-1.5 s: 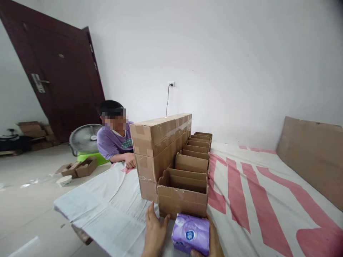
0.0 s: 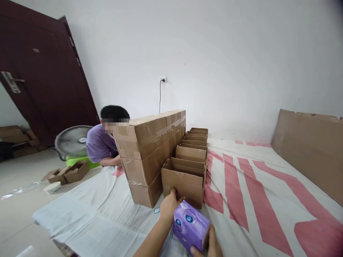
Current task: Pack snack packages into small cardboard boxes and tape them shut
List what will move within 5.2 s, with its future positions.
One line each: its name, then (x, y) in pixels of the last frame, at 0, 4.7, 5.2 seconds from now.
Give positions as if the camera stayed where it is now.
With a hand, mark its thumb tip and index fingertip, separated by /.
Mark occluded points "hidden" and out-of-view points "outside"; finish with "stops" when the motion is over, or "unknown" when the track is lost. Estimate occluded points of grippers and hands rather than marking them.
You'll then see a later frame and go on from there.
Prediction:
right hand: (193, 247)/(205, 220) (205, 182)/(208, 175) (204, 182)/(207, 176)

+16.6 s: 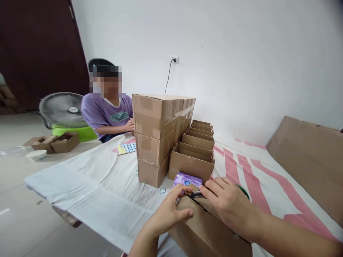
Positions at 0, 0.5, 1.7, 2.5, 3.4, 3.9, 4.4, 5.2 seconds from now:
green utility knife: (221, 193) (244, 195) (294, 218) (259, 255) hidden hidden hidden outside
right hand: (209, 195)/(199, 189) (219, 211)/(220, 211) (258, 235)/(258, 242) (266, 251)/(253, 247) (243, 234)/(238, 245) (245, 236)/(239, 244) (242, 241)/(235, 245) outside

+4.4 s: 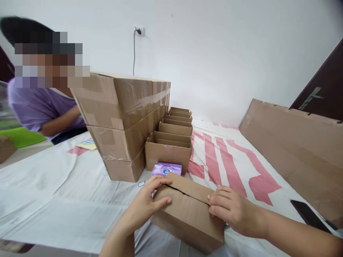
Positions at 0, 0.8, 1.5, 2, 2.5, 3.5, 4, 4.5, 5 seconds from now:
small cardboard box with taped flaps: (189, 211) (187, 204) (189, 212) (193, 217) (197, 213) (198, 209) (200, 207) (197, 206) (196, 200)
pink wet wipes pack: hidden hidden hidden (187, 216) (187, 216) (187, 216) (189, 217) (192, 219) (194, 221)
left hand: (169, 196)/(172, 183) (170, 194)/(170, 180) (168, 196)/(170, 180) (161, 226)/(159, 240) (182, 254)/(178, 227) (160, 242)/(173, 238) (163, 230)/(171, 231) (161, 229)/(165, 229) (163, 229)/(164, 226)
right hand: (216, 209)/(210, 215) (281, 253)/(275, 242) (280, 241)/(278, 242) (225, 232)/(207, 230) (220, 225)/(209, 194) (180, 219)/(172, 215) unknown

